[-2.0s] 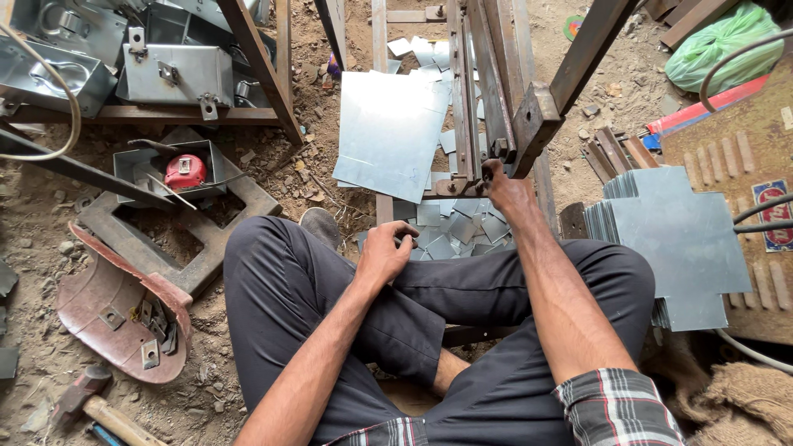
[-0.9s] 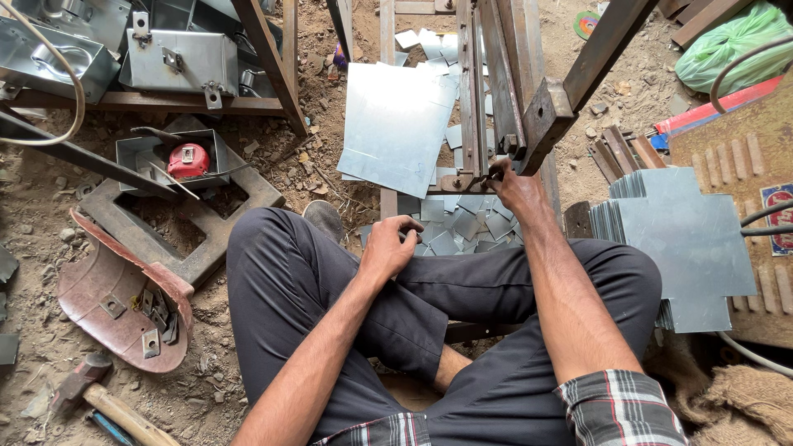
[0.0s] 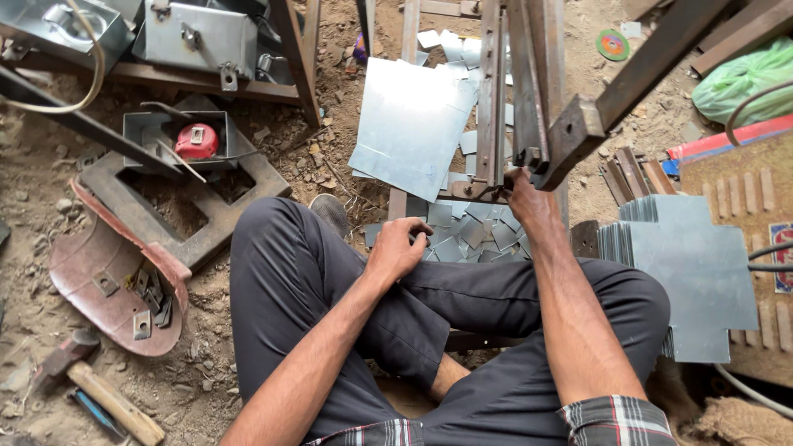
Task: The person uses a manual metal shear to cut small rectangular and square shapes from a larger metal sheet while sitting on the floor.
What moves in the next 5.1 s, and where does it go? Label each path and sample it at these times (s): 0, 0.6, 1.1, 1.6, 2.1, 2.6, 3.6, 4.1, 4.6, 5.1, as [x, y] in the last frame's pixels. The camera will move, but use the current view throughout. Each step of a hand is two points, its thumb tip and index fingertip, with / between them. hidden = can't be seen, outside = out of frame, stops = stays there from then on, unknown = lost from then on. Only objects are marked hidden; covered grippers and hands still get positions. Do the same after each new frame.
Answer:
right hand: [513, 185]/[510, 176] [497, 195]/[508, 176] [497, 189]/[515, 176] [500, 186]/[509, 173] [501, 176]/[519, 172] [503, 180]/[519, 166] [510, 176]/[513, 175] [497, 180]/[511, 186] [501, 182]/[508, 187] [501, 185]/[509, 180]

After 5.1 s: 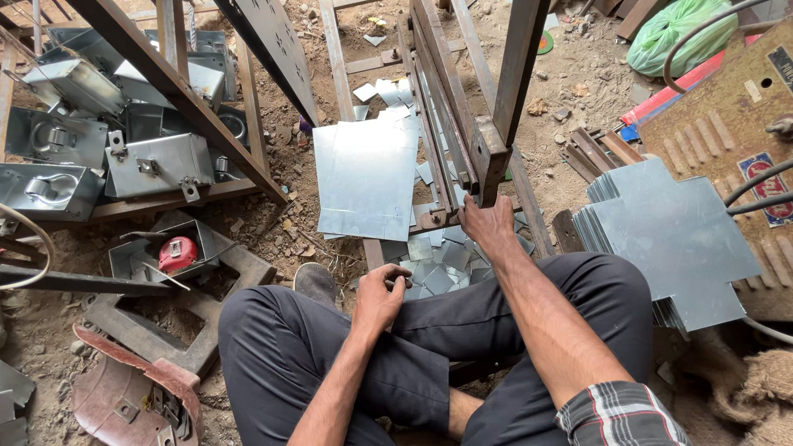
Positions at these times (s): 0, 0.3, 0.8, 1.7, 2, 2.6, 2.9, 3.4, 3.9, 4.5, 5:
long steel shear lever: [522, 52] [522, 52] [522, 52] [522, 52] [522, 52] outside outside outside outside outside [616, 311]
galvanized metal sheet: [365, 180] [365, 180] [365, 180] [362, 180] [364, 181] [351, 178] [376, 175] [411, 164] [405, 145] [401, 144] [405, 136]
left hand: [402, 276]/[409, 272] [403, 273]/[410, 271] [400, 275]/[407, 271] [341, 215]/[310, 204] [335, 217]/[315, 210] [311, 213]/[308, 208] [330, 219]/[329, 211] [381, 201]/[370, 200] [377, 178]/[362, 179] [377, 179]/[366, 180] [386, 168]/[369, 170]
right hand: [465, 210]/[472, 203] [467, 204]/[474, 209] [472, 213]/[472, 216] [603, 78]/[561, 97] outside outside outside outside outside outside [725, 350]/[638, 356]

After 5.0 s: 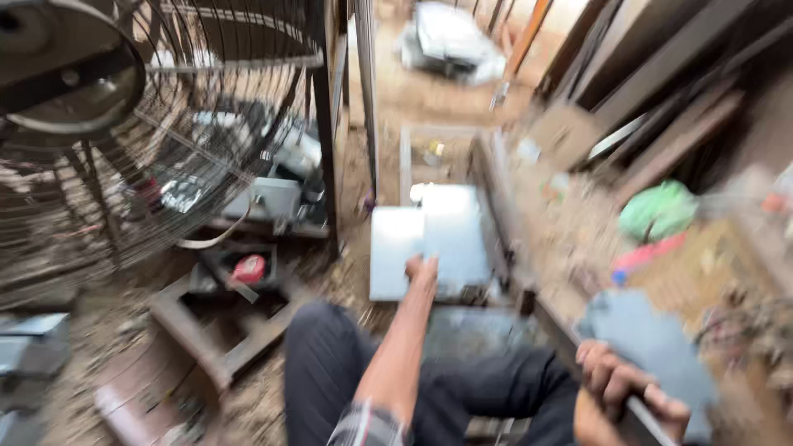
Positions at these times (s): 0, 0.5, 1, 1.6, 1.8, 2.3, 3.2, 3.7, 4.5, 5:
long steel shear lever: [613, 384] [616, 430] [620, 136] [603, 131] [604, 133] [603, 138] [644, 399] [609, 436] [597, 145] [596, 147]
galvanized metal sheet: [456, 239] [460, 245] [459, 246] [492, 248] [495, 248] [498, 251] [509, 253] [511, 261] [505, 244] [486, 268]
left hand: [440, 257]/[424, 255] [441, 264]/[427, 264] [435, 270]/[429, 271] [469, 268]/[463, 269] [473, 270]/[466, 270] [474, 271]/[467, 270] [479, 285]/[465, 286] [481, 281]/[470, 282] [475, 269]/[466, 273] [449, 271]/[443, 274]
right hand: [679, 395]/[627, 407] [672, 405]/[632, 421] [644, 118]/[620, 142] [627, 104]/[604, 128] [628, 102]/[605, 129] [625, 106]/[606, 132] [636, 353]/[607, 377] [630, 403]/[593, 420] [606, 138]/[595, 153] [616, 138]/[599, 153]

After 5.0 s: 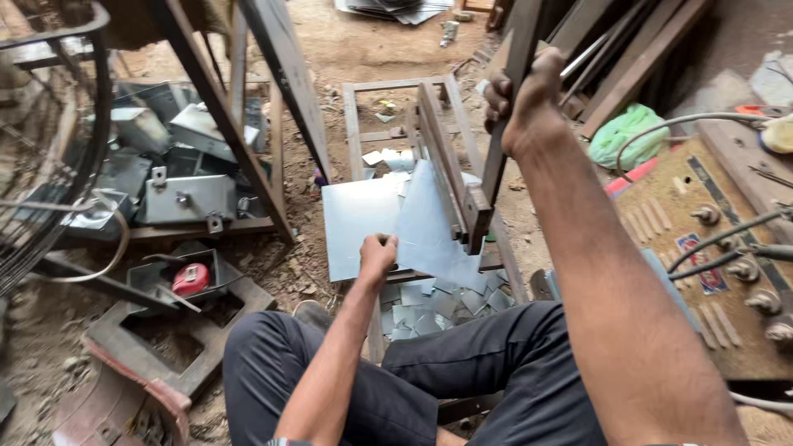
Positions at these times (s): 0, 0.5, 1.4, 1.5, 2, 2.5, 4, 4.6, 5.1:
long steel shear lever: [515, 74] [518, 75] [519, 71] [518, 70] [550, 126] [565, 301] [526, 75] [519, 92] [563, 261]
galvanized metal sheet: [436, 227] [399, 228] [384, 187] [384, 186] [384, 182] [384, 181] [456, 187] [451, 189] [454, 182]
left hand: [397, 237]/[393, 241] [379, 257]/[367, 248] [351, 196]/[336, 190] [350, 196]/[335, 190] [353, 198]/[337, 194] [349, 197]/[341, 195] [414, 199]/[408, 200] [412, 200]/[405, 200] [418, 197]/[403, 208]
right hand: [536, 59]/[516, 82] [540, 53]/[520, 78] [539, 51]/[516, 88] [537, 50]/[513, 89] [553, 120]/[529, 157] [586, 271]/[548, 315] [542, 56]/[517, 98] [539, 57]/[516, 102] [553, 171]/[532, 206]

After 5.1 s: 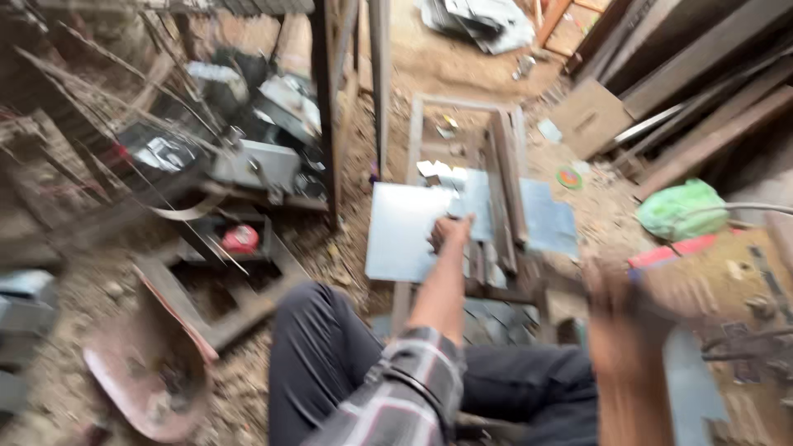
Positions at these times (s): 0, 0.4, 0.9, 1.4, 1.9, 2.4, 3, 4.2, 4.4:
long steel shear lever: [644, 316] [634, 378] [597, 407] [605, 394] [651, 134] [644, 116] [643, 120] [651, 120] [651, 121]
galvanized metal sheet: [514, 212] [518, 215] [520, 210] [525, 205] [515, 211] [465, 228] [454, 244] [461, 226] [463, 225]
left hand: [475, 217]/[456, 222] [473, 223]/[455, 228] [468, 229]/[459, 232] [473, 222]/[465, 219] [471, 227]/[463, 233] [457, 225]/[447, 219] [438, 232]/[436, 234] [447, 209]/[435, 208] [448, 209]/[432, 208]
right hand: [656, 228]/[624, 256] [646, 354]/[608, 372] [639, 409]/[599, 422] [630, 390]/[593, 398] [670, 120]/[628, 149] [647, 118]/[627, 132] [655, 123]/[637, 139] [665, 116]/[635, 146] [664, 117]/[633, 145]

